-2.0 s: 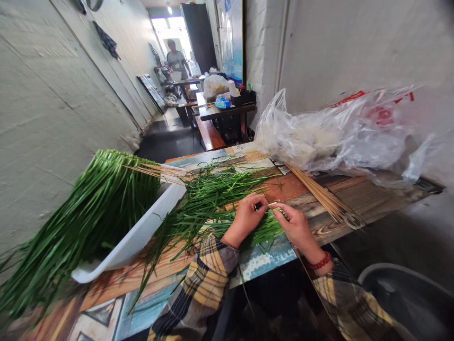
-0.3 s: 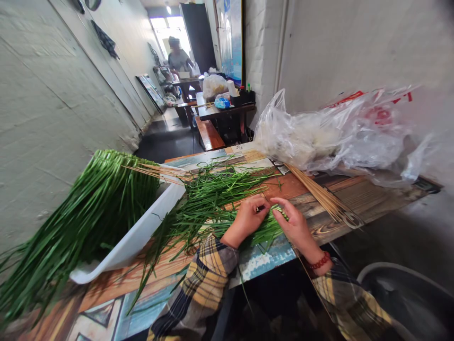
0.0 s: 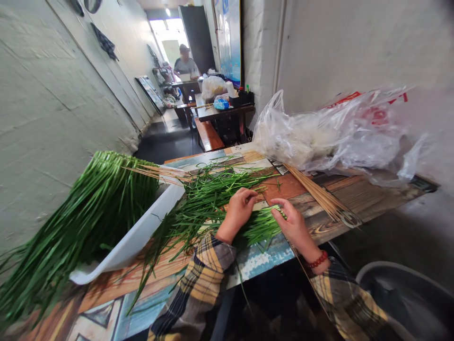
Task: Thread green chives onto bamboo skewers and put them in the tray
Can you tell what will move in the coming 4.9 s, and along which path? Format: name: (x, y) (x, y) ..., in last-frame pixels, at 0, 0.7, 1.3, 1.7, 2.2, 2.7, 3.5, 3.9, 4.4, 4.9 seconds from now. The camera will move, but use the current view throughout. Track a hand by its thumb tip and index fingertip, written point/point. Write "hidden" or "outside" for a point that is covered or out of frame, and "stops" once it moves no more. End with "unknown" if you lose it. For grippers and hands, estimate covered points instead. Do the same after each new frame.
left hand: (255, 199)/(260, 198) (250, 200)/(254, 200) (258, 203)/(263, 205) (263, 204)/(266, 207) (264, 206)/(265, 209) (265, 206)/(268, 210) (265, 206)/(268, 210) (266, 207)/(268, 210) (267, 209)/(270, 211) (242, 195)/(247, 193)

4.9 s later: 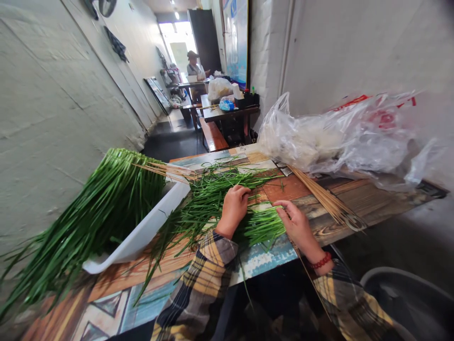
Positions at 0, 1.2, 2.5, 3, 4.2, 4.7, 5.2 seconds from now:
bamboo skewer threaded with green chives: (264, 225) (269, 225) (270, 226) (271, 227) (251, 208) (237, 213) (243, 211)
left hand: (246, 194)/(251, 193) (265, 204)/(267, 207) (269, 207)/(274, 208) (269, 208)/(276, 211) (253, 191)/(255, 193) (240, 194)/(244, 200) unknown
right hand: (279, 209)/(275, 206) (278, 210)/(274, 207) (278, 210)/(275, 207) (278, 209)/(277, 205) (280, 203)/(273, 202) (264, 198)/(259, 201) (270, 199)/(265, 203)

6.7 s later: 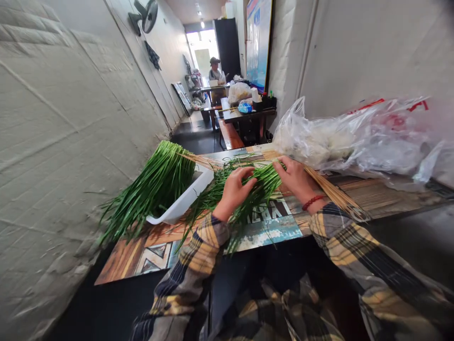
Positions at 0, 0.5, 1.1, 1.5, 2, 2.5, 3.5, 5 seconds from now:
bamboo skewer threaded with green chives: (261, 185) (275, 154) (272, 215) (277, 214) (277, 213) (277, 215) (281, 214) (282, 215)
left hand: (259, 183)/(260, 175) (235, 201)/(238, 194) (257, 185)/(260, 187) (276, 198)/(277, 201) (272, 192)/(274, 194) (276, 193)/(277, 196) (285, 196)/(287, 199) (285, 197)/(286, 200)
right hand: (275, 163)/(274, 166) (308, 137)/(302, 145) (292, 201)/(291, 204) (292, 202)/(290, 205) (292, 201)/(289, 205) (292, 201)/(290, 205) (293, 202)/(290, 201) (292, 202)/(288, 201)

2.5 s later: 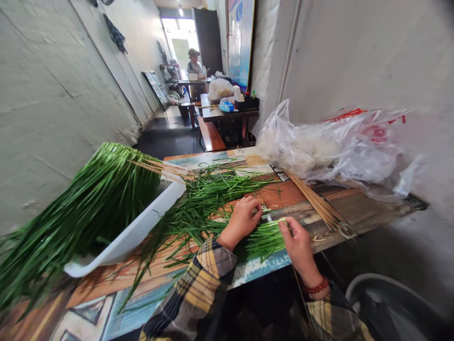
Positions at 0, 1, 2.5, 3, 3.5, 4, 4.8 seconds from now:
bamboo skewer threaded with green chives: (264, 240) (268, 239) (270, 240) (267, 242) (265, 243) (265, 245) (278, 214)
left hand: (262, 211)/(263, 214) (272, 216)/(275, 220) (273, 217)/(275, 221) (273, 219)/(274, 223) (272, 224)/(274, 227) (280, 228)/(273, 231) (205, 195)/(205, 185)
right hand: (281, 222)/(278, 225) (282, 223)/(278, 220) (281, 223)/(275, 220) (281, 224)/(280, 211) (278, 225)/(278, 220) (279, 224)/(276, 219) (334, 181)/(325, 173)

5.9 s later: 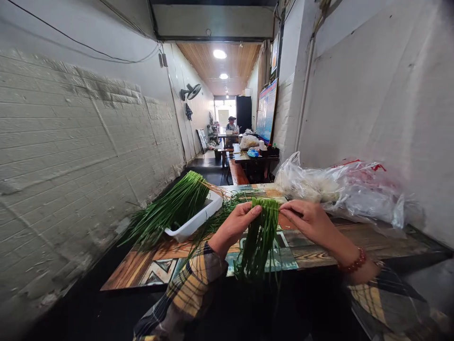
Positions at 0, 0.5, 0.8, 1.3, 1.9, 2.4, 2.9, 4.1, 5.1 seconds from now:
bamboo skewer threaded with green chives: (261, 227) (273, 234) (270, 234) (267, 237) (265, 239) (252, 234) (226, 221) (179, 190) (191, 186)
left hand: (264, 209)/(270, 213) (274, 216)/(281, 223) (281, 229)/(284, 222) (277, 229)/(281, 227) (276, 233)/(279, 232) (259, 234)/(264, 230) (224, 256)/(230, 252) (187, 213)/(176, 193) (196, 208)/(190, 192)
right hand: (283, 212)/(278, 214) (292, 217)/(289, 224) (291, 216)/(290, 224) (279, 212)/(279, 222) (271, 209)/(268, 215) (277, 218)/(272, 221) (257, 206)/(255, 209) (205, 185)/(203, 188) (239, 222)/(235, 221)

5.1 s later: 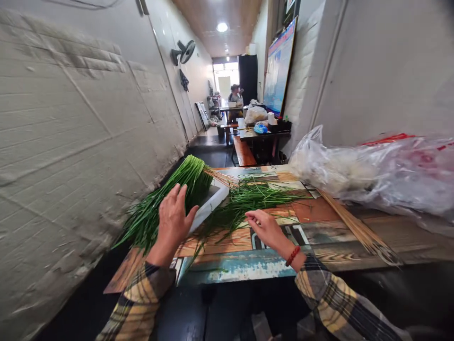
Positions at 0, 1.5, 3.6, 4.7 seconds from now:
pile of loose green chives: (248, 201) (248, 201) (248, 201) (259, 187)
left hand: (195, 205)/(186, 186) (228, 234)/(231, 225) (291, 219)/(295, 225) (256, 191)/(257, 187)
right hand: (249, 220)/(244, 217) (273, 236)/(266, 231) unknown

